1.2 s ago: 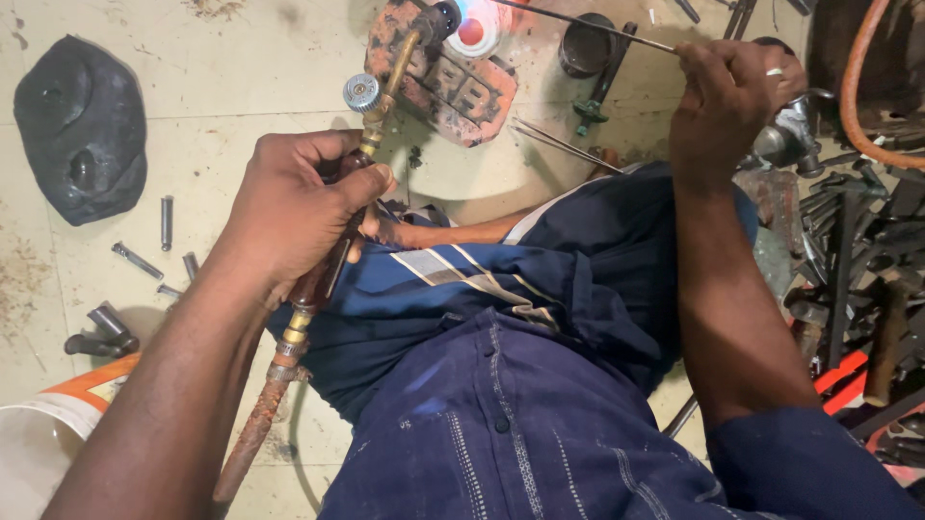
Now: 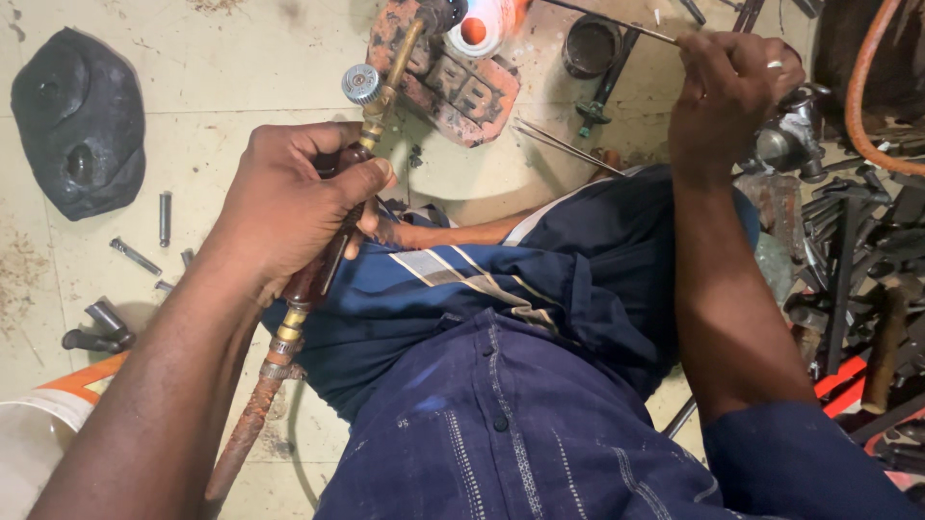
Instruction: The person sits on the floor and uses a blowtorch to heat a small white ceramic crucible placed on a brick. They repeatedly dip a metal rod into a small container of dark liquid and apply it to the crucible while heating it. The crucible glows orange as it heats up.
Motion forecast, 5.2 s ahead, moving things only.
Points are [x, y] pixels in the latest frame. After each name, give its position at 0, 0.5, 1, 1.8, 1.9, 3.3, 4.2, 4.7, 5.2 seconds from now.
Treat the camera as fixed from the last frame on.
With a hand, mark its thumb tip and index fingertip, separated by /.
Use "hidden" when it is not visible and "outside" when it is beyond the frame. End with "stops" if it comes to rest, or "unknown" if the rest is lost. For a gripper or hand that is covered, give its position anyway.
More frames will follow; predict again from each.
brass blowtorch with brown handle and hose: [354, 160] [353, 159] [353, 158] [339, 155] [335, 153] [362, 155] stops
thin metal rod: [665, 38] [668, 41] [663, 50] [677, 46] [678, 48] hidden hidden [722, 30] [715, 31]
left hand: [387, 168]/[394, 162] [388, 168]/[395, 162] [384, 168]/[392, 168] [374, 162]/[382, 164] [370, 160]/[377, 164] [395, 166]/[397, 171] stops
right hand: [690, 54]/[684, 50] [693, 49]/[690, 51] [693, 64]/[687, 57] [704, 67]/[692, 56] [702, 70]/[691, 59] [754, 36]/[744, 29] [744, 27]/[734, 27] [730, 31]/[727, 17] [741, 29]/[722, 18]

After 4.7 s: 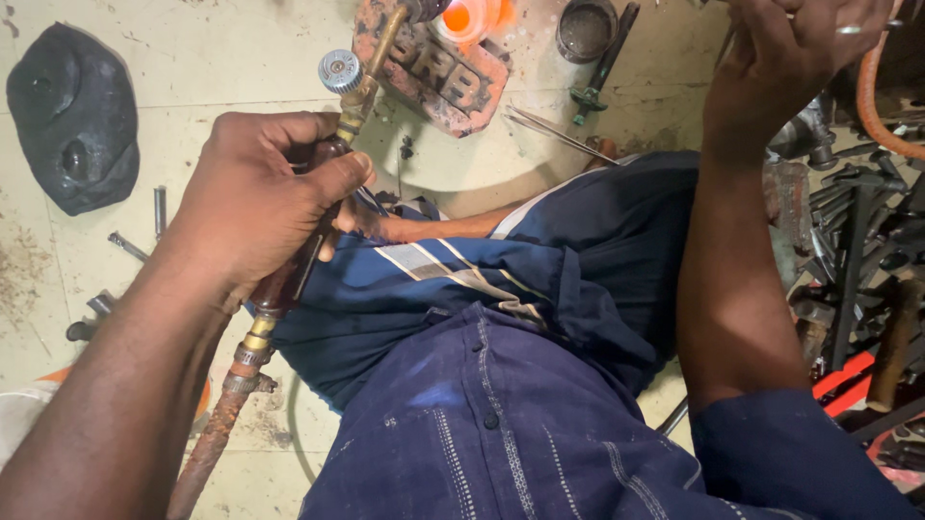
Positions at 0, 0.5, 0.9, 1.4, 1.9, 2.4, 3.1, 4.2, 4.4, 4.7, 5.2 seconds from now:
thin metal rod: [731, 3] [724, 4] [726, 4] [774, 17] [785, 18] [715, 13] [709, 16] [711, 17] [707, 20] [714, 18] hidden
right hand: [740, 4]/outside [752, 1]/outside [731, 12]/outside [725, 10]/outside [743, 10]/outside [729, 15]/[727, 7] [726, 14]/[719, 20] [731, 9]/[725, 20] [731, 14]/[722, 21] [723, 12]/[723, 21] [722, 14]/[719, 19]

